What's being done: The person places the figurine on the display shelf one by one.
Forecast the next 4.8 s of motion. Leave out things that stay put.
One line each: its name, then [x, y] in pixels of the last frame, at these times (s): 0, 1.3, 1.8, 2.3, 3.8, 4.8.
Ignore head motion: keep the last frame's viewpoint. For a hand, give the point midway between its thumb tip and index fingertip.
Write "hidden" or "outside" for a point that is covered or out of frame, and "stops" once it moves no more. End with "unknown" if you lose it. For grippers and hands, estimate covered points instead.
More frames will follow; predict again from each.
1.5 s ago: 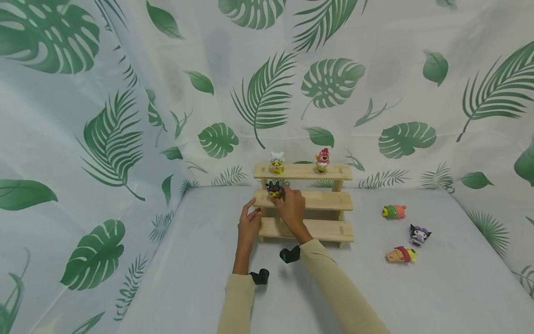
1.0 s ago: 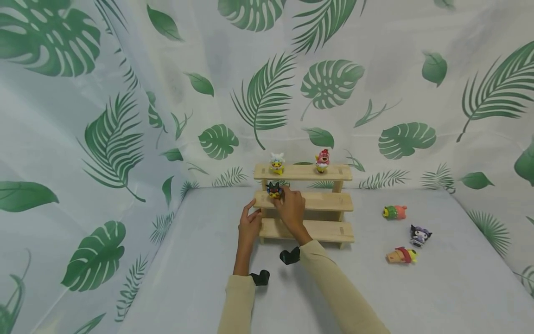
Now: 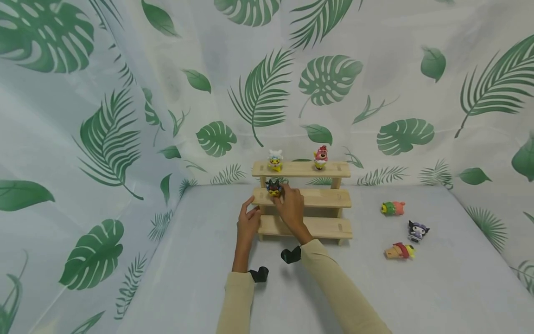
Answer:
right hand: [284, 190] [341, 203] [412, 219] [444, 237] [429, 232] [421, 231]

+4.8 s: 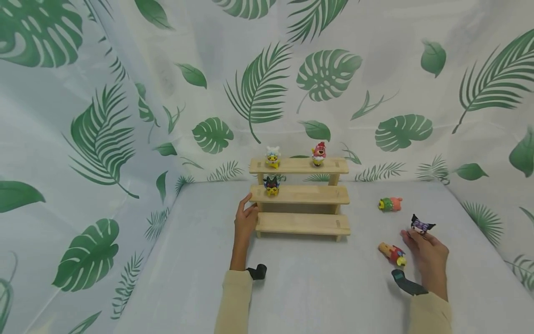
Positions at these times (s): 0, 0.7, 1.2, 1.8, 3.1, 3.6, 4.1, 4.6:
black and purple Kuromi figurine: [421, 227] [400, 205] [361, 193] [325, 188] [320, 187] stops
right hand: [419, 227] [399, 205] [363, 195] [332, 192] [328, 190] [327, 190] [328, 190] [338, 195]

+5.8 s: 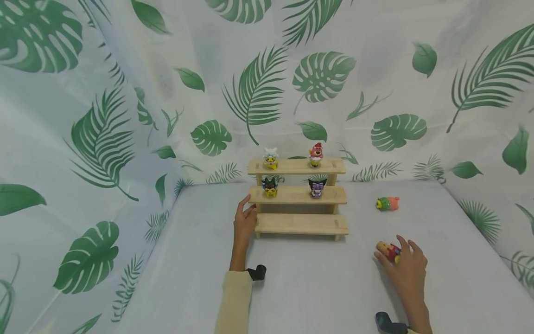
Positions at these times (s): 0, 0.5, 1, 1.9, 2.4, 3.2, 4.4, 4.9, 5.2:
red and yellow figurine with tan cone base: [390, 251] [392, 252] [393, 251] [394, 248] [395, 249] [394, 249] [374, 249] [374, 247] [368, 245]
right hand: [397, 245] [402, 250] [402, 249] [403, 244] [400, 244] [397, 240] [379, 243] [378, 242] [373, 240]

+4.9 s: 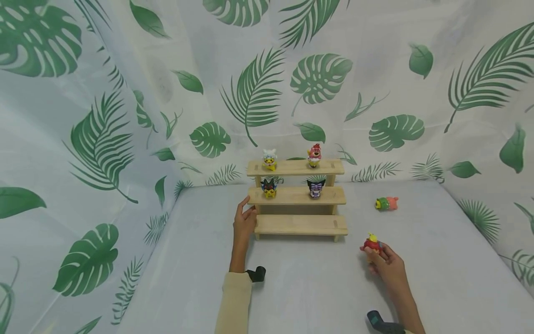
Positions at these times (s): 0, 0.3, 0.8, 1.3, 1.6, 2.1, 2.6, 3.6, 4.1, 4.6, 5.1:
red and yellow figurine with tan cone base: [372, 247] [367, 246] [341, 231] [315, 219] [310, 214] [284, 215] [269, 216] stops
right hand: [377, 243] [371, 240] [347, 230] [322, 217] [317, 214] [291, 215] [278, 215] stops

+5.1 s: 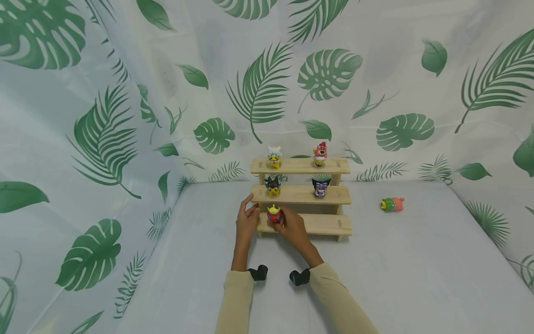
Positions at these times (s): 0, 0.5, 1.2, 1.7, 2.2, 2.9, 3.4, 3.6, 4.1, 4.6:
right hand: [284, 217] [283, 218] [291, 216] [359, 216] [411, 217] [401, 202] [399, 202] [399, 202] [400, 203] [407, 207]

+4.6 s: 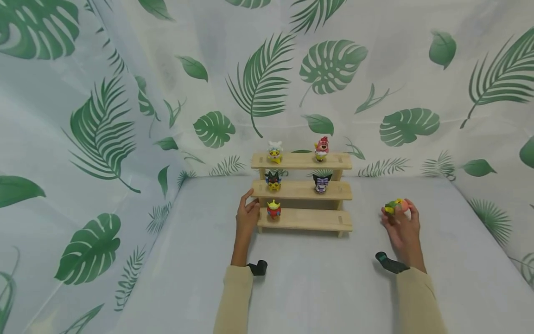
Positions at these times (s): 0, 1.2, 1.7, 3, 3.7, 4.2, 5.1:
pink and green figurine: [396, 208] [395, 212] [388, 210] [353, 209] [324, 215] stops
right hand: [409, 203] [403, 206] [396, 208] [358, 207] [330, 214] stops

